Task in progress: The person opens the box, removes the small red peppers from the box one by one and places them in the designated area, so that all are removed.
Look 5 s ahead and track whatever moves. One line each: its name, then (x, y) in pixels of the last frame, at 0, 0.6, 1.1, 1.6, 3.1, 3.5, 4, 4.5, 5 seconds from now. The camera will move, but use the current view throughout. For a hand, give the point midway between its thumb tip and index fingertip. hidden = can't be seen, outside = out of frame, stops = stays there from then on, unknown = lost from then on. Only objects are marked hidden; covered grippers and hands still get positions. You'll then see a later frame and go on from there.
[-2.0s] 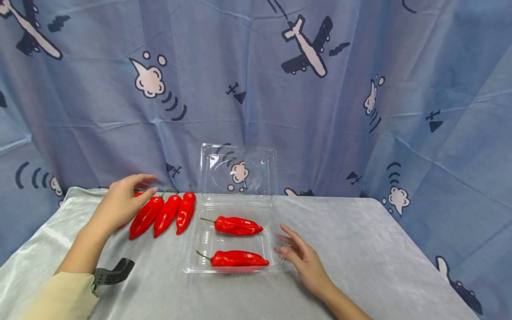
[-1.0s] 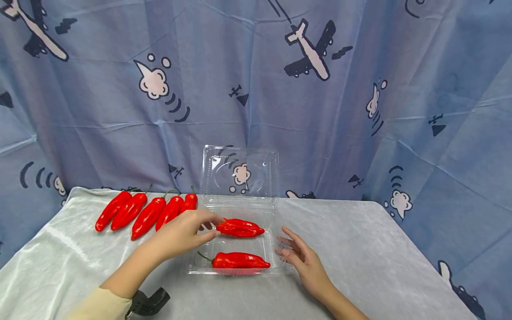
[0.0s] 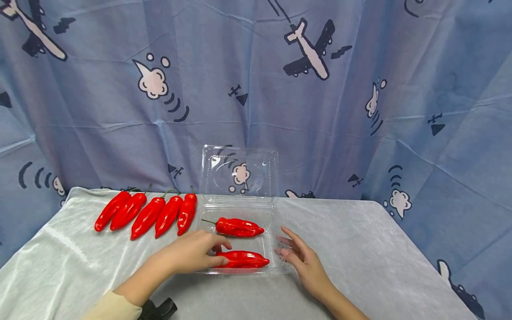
small red pepper: (240, 260) (238, 255) (232, 247) (208, 226) (159, 196) (143, 206) (120, 223) (118, 233) (111, 247)
left hand: (238, 257) (239, 248) (236, 235) (217, 212) (163, 178) (152, 186) (132, 198) (134, 208) (141, 218)

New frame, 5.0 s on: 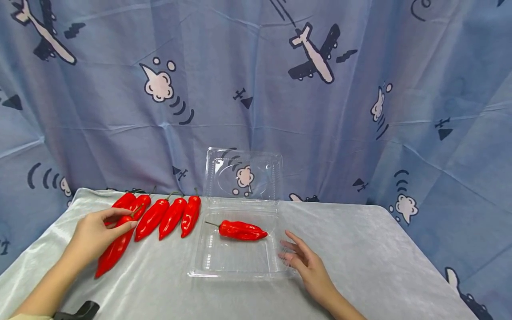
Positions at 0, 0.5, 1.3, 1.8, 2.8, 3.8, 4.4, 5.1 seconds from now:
left hand: (145, 220) (147, 225) (144, 225) (141, 222) (205, 212) (242, 224) (238, 231) (244, 231)

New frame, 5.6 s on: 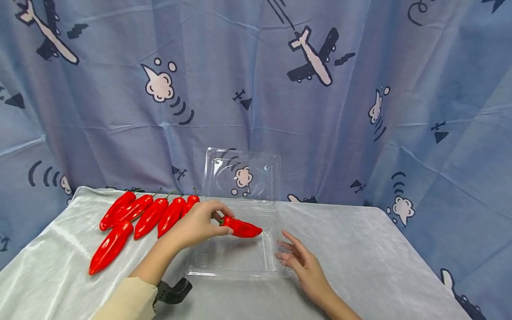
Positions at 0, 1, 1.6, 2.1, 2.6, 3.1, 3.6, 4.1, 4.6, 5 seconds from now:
small red pepper: (241, 228) (207, 222) (176, 226) (144, 226) (131, 231) (133, 241) (139, 236) (141, 234) (137, 248) (136, 249)
left hand: (241, 225) (208, 211) (176, 207) (147, 207) (138, 216) (147, 223) (156, 214) (158, 210) (165, 224) (163, 226)

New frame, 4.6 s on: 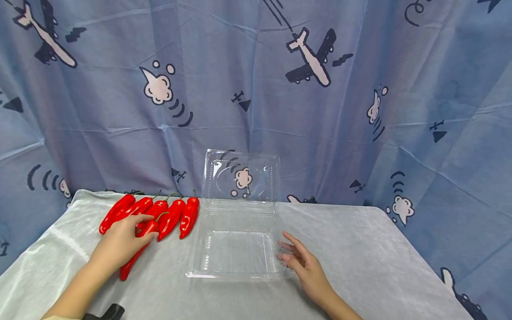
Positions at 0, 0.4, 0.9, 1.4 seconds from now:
left hand: (165, 226) (163, 228) (163, 226) (175, 209)

